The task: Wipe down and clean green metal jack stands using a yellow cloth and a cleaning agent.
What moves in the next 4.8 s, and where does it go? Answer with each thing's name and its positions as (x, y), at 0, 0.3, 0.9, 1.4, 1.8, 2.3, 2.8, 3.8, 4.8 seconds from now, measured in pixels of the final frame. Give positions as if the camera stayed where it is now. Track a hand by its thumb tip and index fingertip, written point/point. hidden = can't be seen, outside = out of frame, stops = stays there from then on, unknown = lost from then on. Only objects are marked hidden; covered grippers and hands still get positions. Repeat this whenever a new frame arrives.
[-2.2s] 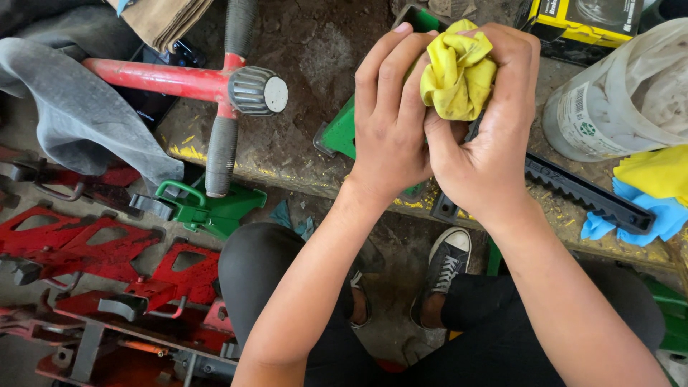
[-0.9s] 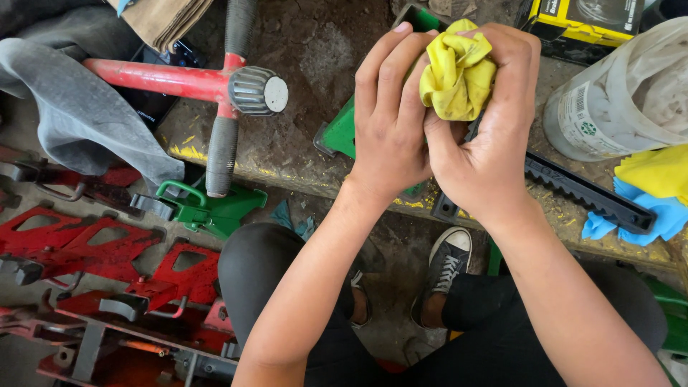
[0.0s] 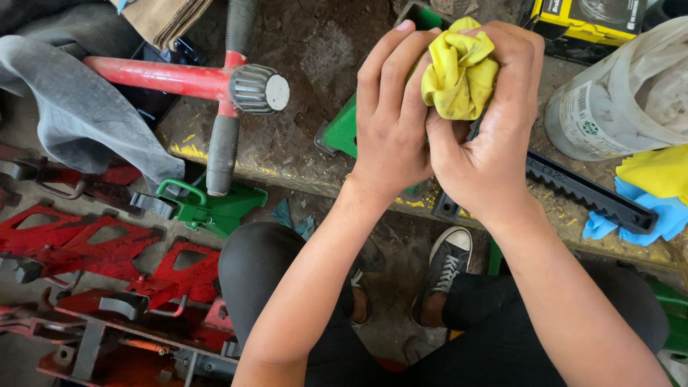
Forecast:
crumpled yellow cloth: (459, 71) (458, 71) (456, 72) (455, 73) (455, 75) (449, 78) (488, 49) (477, 56) (482, 37)
green jack stand base: (389, 108) (389, 108) (389, 108) (389, 108) (389, 108) (404, 107) (404, 100) stops
left hand: (454, 97)/(437, 42) (456, 97)/(436, 43) (455, 98)/(435, 44) (454, 97)/(435, 44) (449, 104)/(440, 45) (450, 105)/(397, 16) (457, 97)/(398, 13) (456, 99)/(393, 14) (462, 100)/(392, 13)
right hand: (442, 96)/(471, 50) (442, 95)/(471, 49) (440, 93)/(468, 50) (439, 93)/(468, 50) (432, 100)/(470, 51) (444, 96)/(466, 51) (491, 67)/(502, 25) (490, 56)/(476, 26) (502, 48)/(509, 22)

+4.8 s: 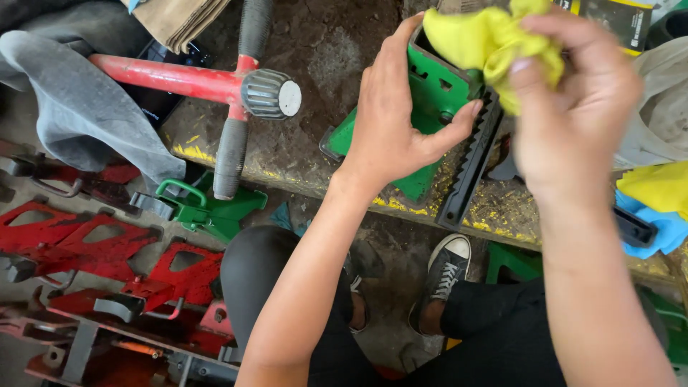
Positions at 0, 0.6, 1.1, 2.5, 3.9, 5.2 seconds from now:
crumpled yellow cloth: (500, 48) (494, 68) (453, 17) hidden (397, 117) (389, 99)
left hand: (476, 109)/(411, 22) (473, 107)/(411, 21) (476, 111)/(411, 23) (476, 112)/(410, 30) (384, 99)/(391, 73) (374, 73)/(373, 69)
right hand: (519, 60)/(528, 35) (497, 47)/(483, 33) (488, 51)/(468, 63) (470, 100)/(453, 92) (432, 196)/(436, 162) (418, 138)/(455, 78)

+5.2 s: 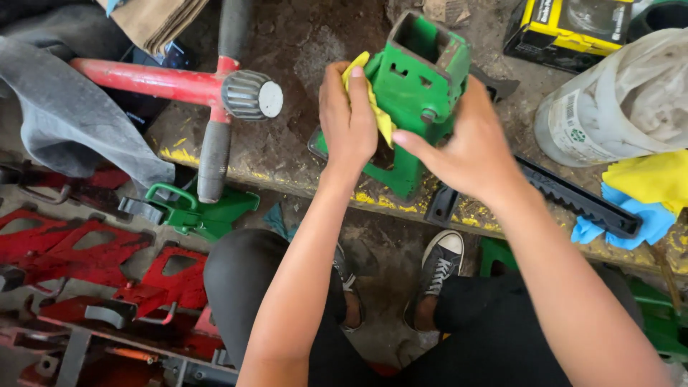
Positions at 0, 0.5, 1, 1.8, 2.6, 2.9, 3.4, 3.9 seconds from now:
crumpled yellow cloth: (371, 99) (359, 93) (398, 129) (368, 118) (394, 159) (354, 157) (357, 191) (359, 158)
green jack stand base: (406, 108) (404, 109) (433, 104) (544, 111) (499, 108) (449, 97) (437, 86) (395, 108)
left hand: (354, 74)/(354, 70) (342, 62)/(346, 79) (378, 85)/(365, 76) (346, 145)/(279, 123) (362, 171)/(381, 143) (333, 160)/(337, 151) (341, 164)/(330, 165) (331, 144)/(318, 140)
right hand: (399, 137)/(433, 77) (381, 102)/(395, 77) (415, 98)/(424, 66) (675, 70)/(605, 18) (628, 47)/(545, 26) (532, 41)/(477, 33) (476, 47)/(472, 15) (388, 105)/(398, 77)

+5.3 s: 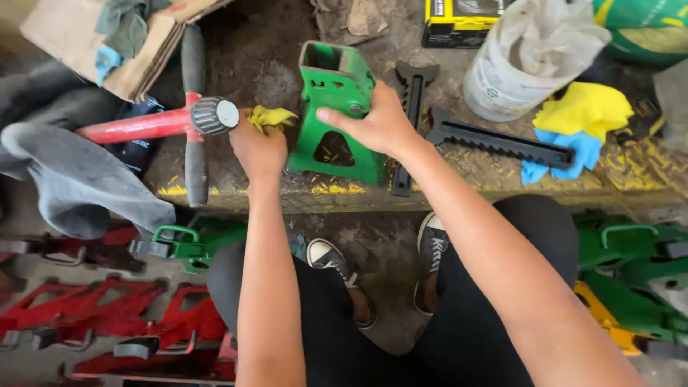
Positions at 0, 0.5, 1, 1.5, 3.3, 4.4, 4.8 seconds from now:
crumpled yellow cloth: (270, 117) (262, 131) stops
green jack stand base: (335, 113) (345, 136) (345, 136) (347, 106) (330, 108) (312, 113) (313, 116)
black toothed ratchet bar: (410, 124) (410, 124) (410, 124) (414, 115) outside outside outside
left hand: (267, 126)/(252, 109) (291, 140)/(252, 136) (356, 174)/(322, 135) (297, 57)/(290, 70) (250, 25)/(269, 10) (313, 20)/(288, 11) (350, 29)/(294, 7)
right hand: (323, 122)/(330, 88) (439, 186)/(463, 122) (466, 206)/(459, 183) (407, 94)/(448, 75) outside outside outside

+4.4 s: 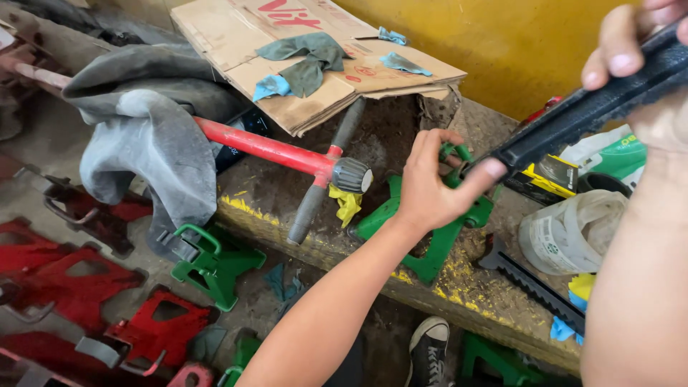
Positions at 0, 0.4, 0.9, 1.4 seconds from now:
black toothed ratchet bar: (586, 110) (579, 117) (569, 120) (537, 138)
left hand: (490, 167)/(458, 144) (518, 188)/(465, 143) (512, 188)/(467, 141) (514, 187)/(460, 128)
right hand: outside/(656, 47) outside (681, 43)/(628, 70) (521, 121)/(539, 92)

